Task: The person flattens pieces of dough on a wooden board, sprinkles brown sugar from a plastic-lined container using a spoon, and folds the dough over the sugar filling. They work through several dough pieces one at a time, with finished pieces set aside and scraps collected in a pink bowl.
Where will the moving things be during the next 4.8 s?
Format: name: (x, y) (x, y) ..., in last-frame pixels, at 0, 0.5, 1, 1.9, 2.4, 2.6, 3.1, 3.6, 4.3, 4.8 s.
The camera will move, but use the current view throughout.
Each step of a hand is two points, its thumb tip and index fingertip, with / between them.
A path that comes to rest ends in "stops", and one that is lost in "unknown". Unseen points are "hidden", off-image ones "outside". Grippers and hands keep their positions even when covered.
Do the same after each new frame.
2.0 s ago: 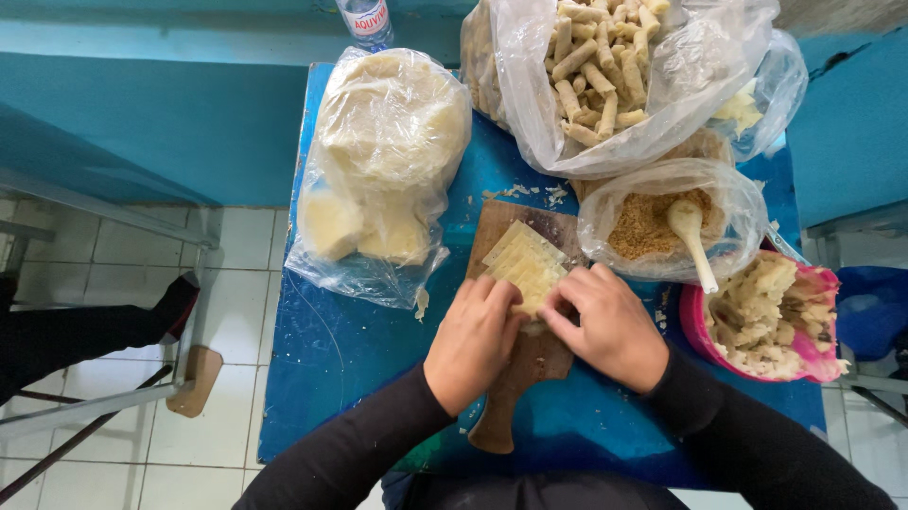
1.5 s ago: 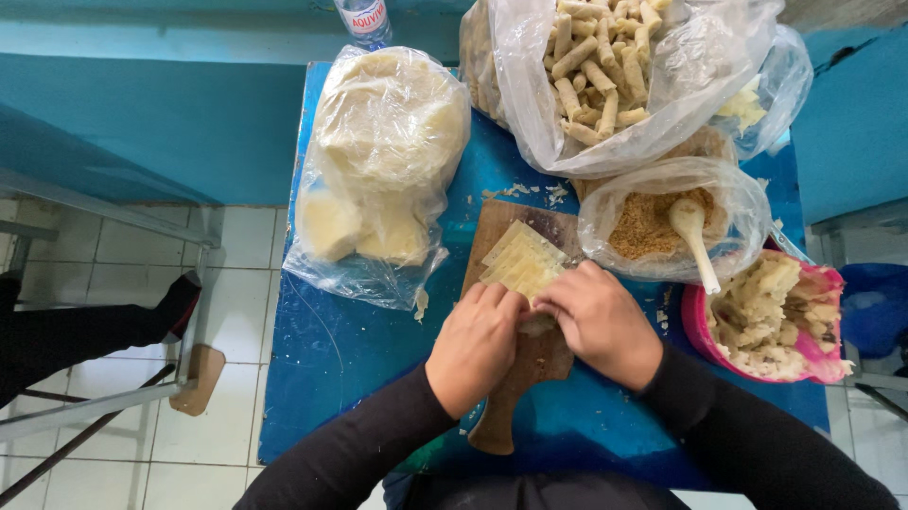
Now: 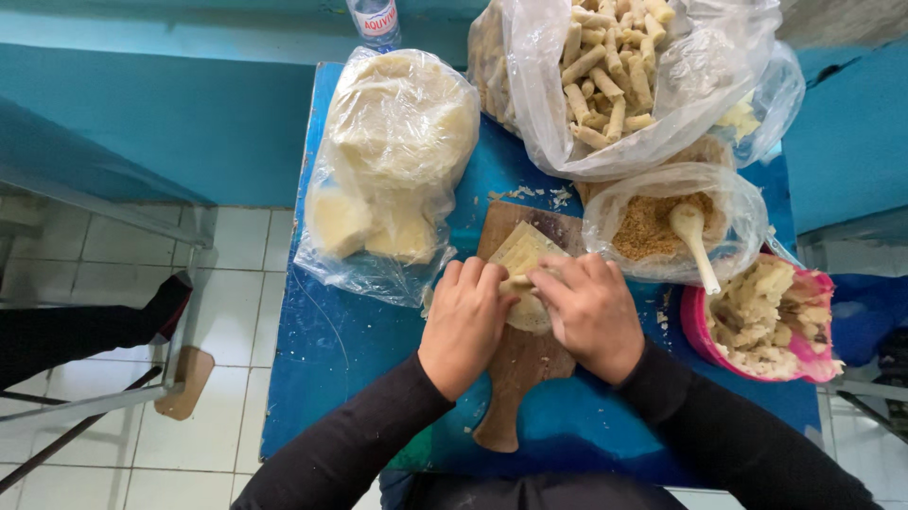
cream plastic spoon: (694, 242) (694, 242) (694, 242) (700, 213) (690, 240) (615, 278) (564, 309) (669, 243) stops
thin pale dough wrapper: (519, 282) (722, 255) hidden hidden hidden hidden hidden hidden hidden hidden
thin pale dough wrapper: (529, 310) (529, 310) (529, 310) (529, 310) (529, 310) (529, 310) (529, 310) (541, 283) stops
left hand: (511, 301)/(505, 281) (512, 300)/(503, 283) (512, 302)/(504, 292) (512, 314)/(513, 305) (514, 316)/(504, 310) (511, 317)/(495, 312) (515, 317)/(506, 313) (531, 302)/(529, 284) (527, 319)/(542, 296) (520, 324)/(536, 309)
right hand: (541, 298)/(531, 278) (686, 177)/(725, 163) (680, 307)/(714, 242) (727, 200)/(713, 198) (759, 231)/(735, 233) (662, 269)/(642, 266) (609, 345)/(586, 320) (662, 281)/(694, 227) (566, 317)/(566, 302) (570, 329)/(552, 302)

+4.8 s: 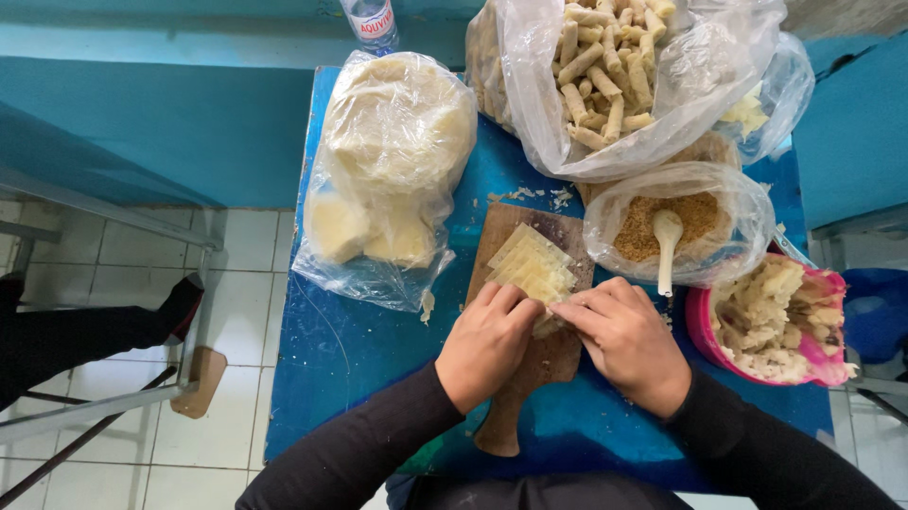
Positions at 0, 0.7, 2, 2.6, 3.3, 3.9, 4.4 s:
thin pale dough wrapper: (539, 288) (539, 288) (531, 285) (529, 282) (522, 273) (645, 227) hidden
left hand: (523, 326)/(539, 311) (521, 332)/(537, 315) (516, 305)/(523, 298) (509, 303)/(518, 294) (506, 285)/(511, 272) (503, 281)/(492, 255) (507, 281)/(495, 257)
right hand: (574, 330)/(555, 303) (572, 335)/(554, 311) (542, 297)/(545, 291) (543, 291)/(538, 284) (554, 291)/(531, 269) (646, 208)/(663, 203) (673, 293)/(634, 256)

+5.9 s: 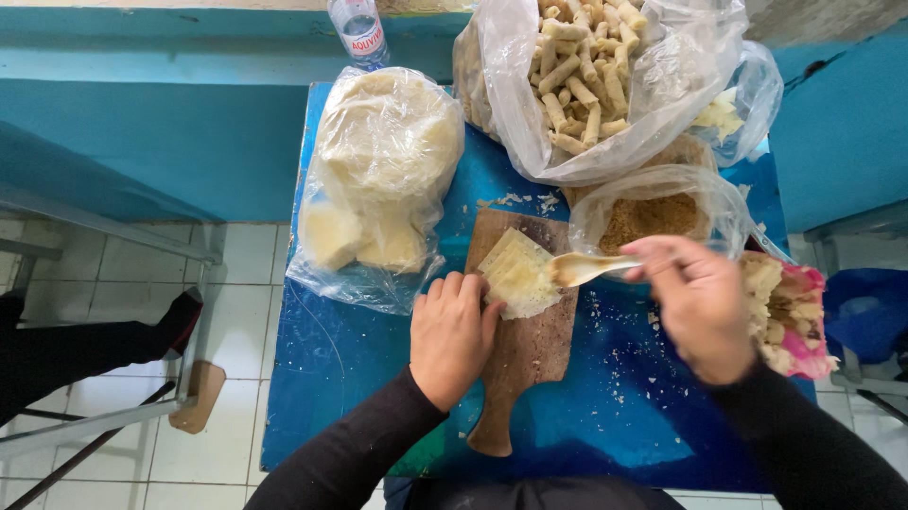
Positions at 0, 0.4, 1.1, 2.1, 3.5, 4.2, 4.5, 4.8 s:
cream plastic spoon: (599, 265) (548, 301) (650, 244) stops
left hand: (500, 305)/(484, 293) (502, 305)/(492, 299) (520, 297)/(518, 281) (520, 305)/(529, 292) (504, 289)/(508, 281) (501, 279)/(504, 278) stops
right hand: (646, 249)/(626, 251) (586, 338)/(563, 320) (635, 287)/(644, 239) (552, 299)/(552, 284) (542, 288)/(525, 277) (528, 272)/(524, 268) stops

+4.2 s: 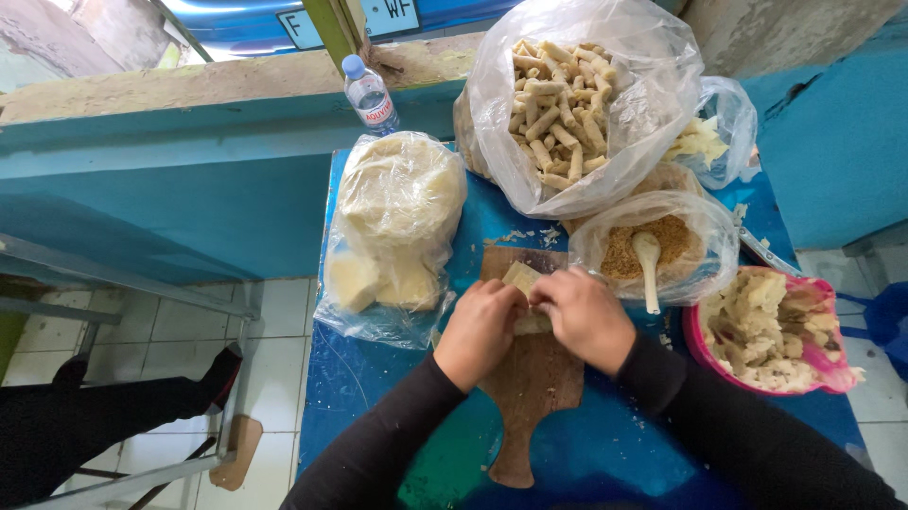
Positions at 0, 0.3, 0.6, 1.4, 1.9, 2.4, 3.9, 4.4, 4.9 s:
cream plastic spoon: (648, 266) (648, 266) (648, 266) (648, 266) (648, 266) (660, 244) (550, 321) (661, 265) (661, 265)
thin pale dough wrapper: (526, 289) (528, 292) (527, 298) (536, 257) hidden hidden hidden hidden hidden
thin pale dough wrapper: (532, 324) (532, 324) (532, 324) (532, 324) (532, 324) (532, 324) (520, 302) stops
left hand: (516, 311)/(519, 310) (517, 310)/(519, 309) (518, 310)/(518, 304) (506, 302)/(493, 293) (507, 302)/(497, 295) (504, 300)/(495, 296) (509, 313)/(507, 295) (529, 305)/(529, 288) (531, 312)/(532, 294)
right hand: (542, 304)/(538, 300) (542, 305)/(538, 302) (541, 306)/(536, 300) (544, 273)/(543, 262) (661, 187)/(678, 147) (665, 268)/(651, 241) (588, 358)/(554, 336) (652, 296)/(672, 241) (560, 312)/(563, 305)

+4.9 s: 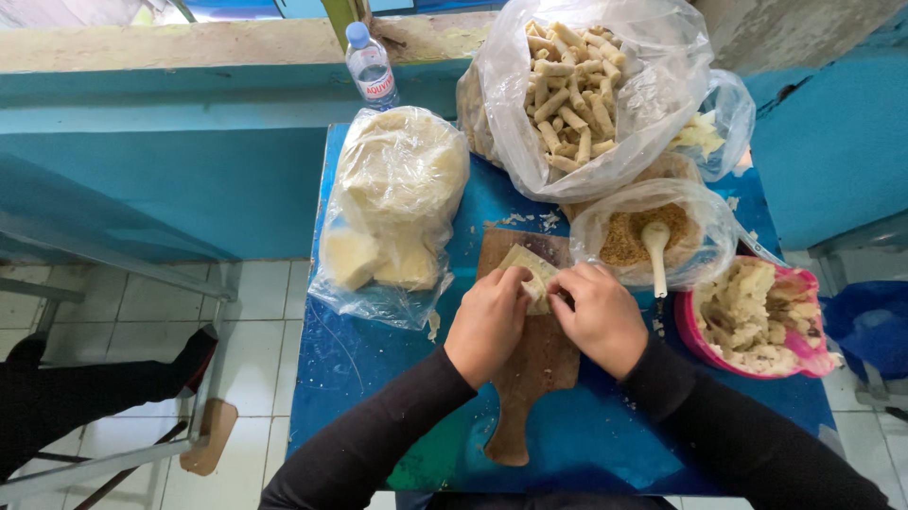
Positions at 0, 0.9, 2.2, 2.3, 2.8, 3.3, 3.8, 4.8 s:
left hand: (525, 297)/(526, 279) (514, 320)/(524, 298) (514, 308)/(514, 299) (516, 300)/(514, 293) (519, 292)/(516, 287) (517, 286)/(513, 281) stops
right hand: (552, 297)/(555, 291) (543, 300)/(546, 292) (546, 299)/(541, 290) (544, 312)/(542, 293) (534, 282)/(539, 286) (536, 288)/(546, 286) (555, 288)/(531, 277) (538, 282)/(531, 277)

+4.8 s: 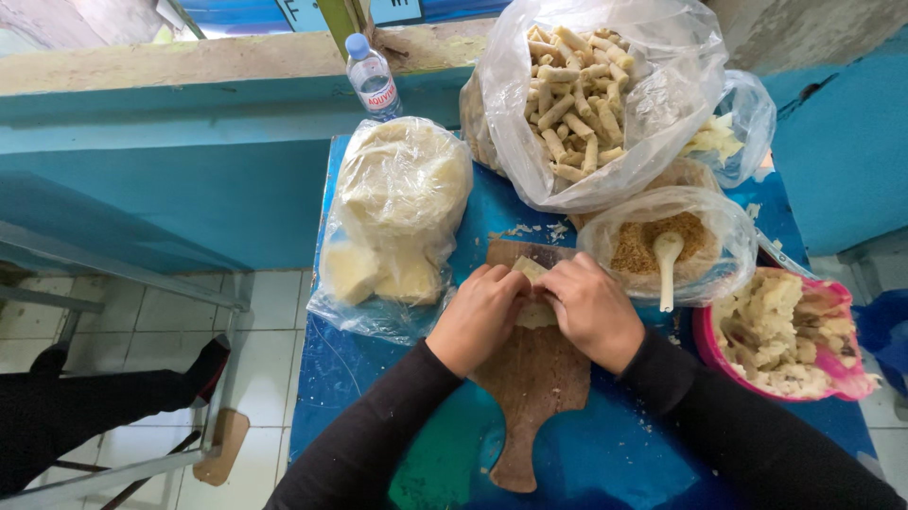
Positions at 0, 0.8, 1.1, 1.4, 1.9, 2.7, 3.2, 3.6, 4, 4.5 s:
cream plastic spoon: (667, 265) (667, 265) (667, 265) (667, 265) (667, 265) (702, 232) (699, 226) (691, 234) (706, 236) (581, 325)
thin pale dough wrapper: (532, 279) (527, 269) (531, 263) (529, 257) hidden hidden hidden hidden hidden hidden
thin pale dough wrapper: (536, 315) (536, 315) (536, 315) (536, 315) (542, 295) (554, 327) stops
left hand: (520, 301)/(524, 295) (518, 286)/(523, 282) (510, 288)/(498, 279) (511, 292)/(498, 285) (524, 290)/(522, 269) (535, 317)/(533, 290) (517, 332)/(514, 311) (514, 345)/(498, 332) stops
right hand: (547, 294)/(539, 289) (542, 283)/(535, 269) (557, 288)/(533, 265) (531, 261)/(531, 251) (628, 180)/(670, 95) (694, 230)/(694, 220) (723, 209)/(710, 211) (719, 222)/(705, 224) (763, 224)/(741, 224) (612, 327)/(601, 316)

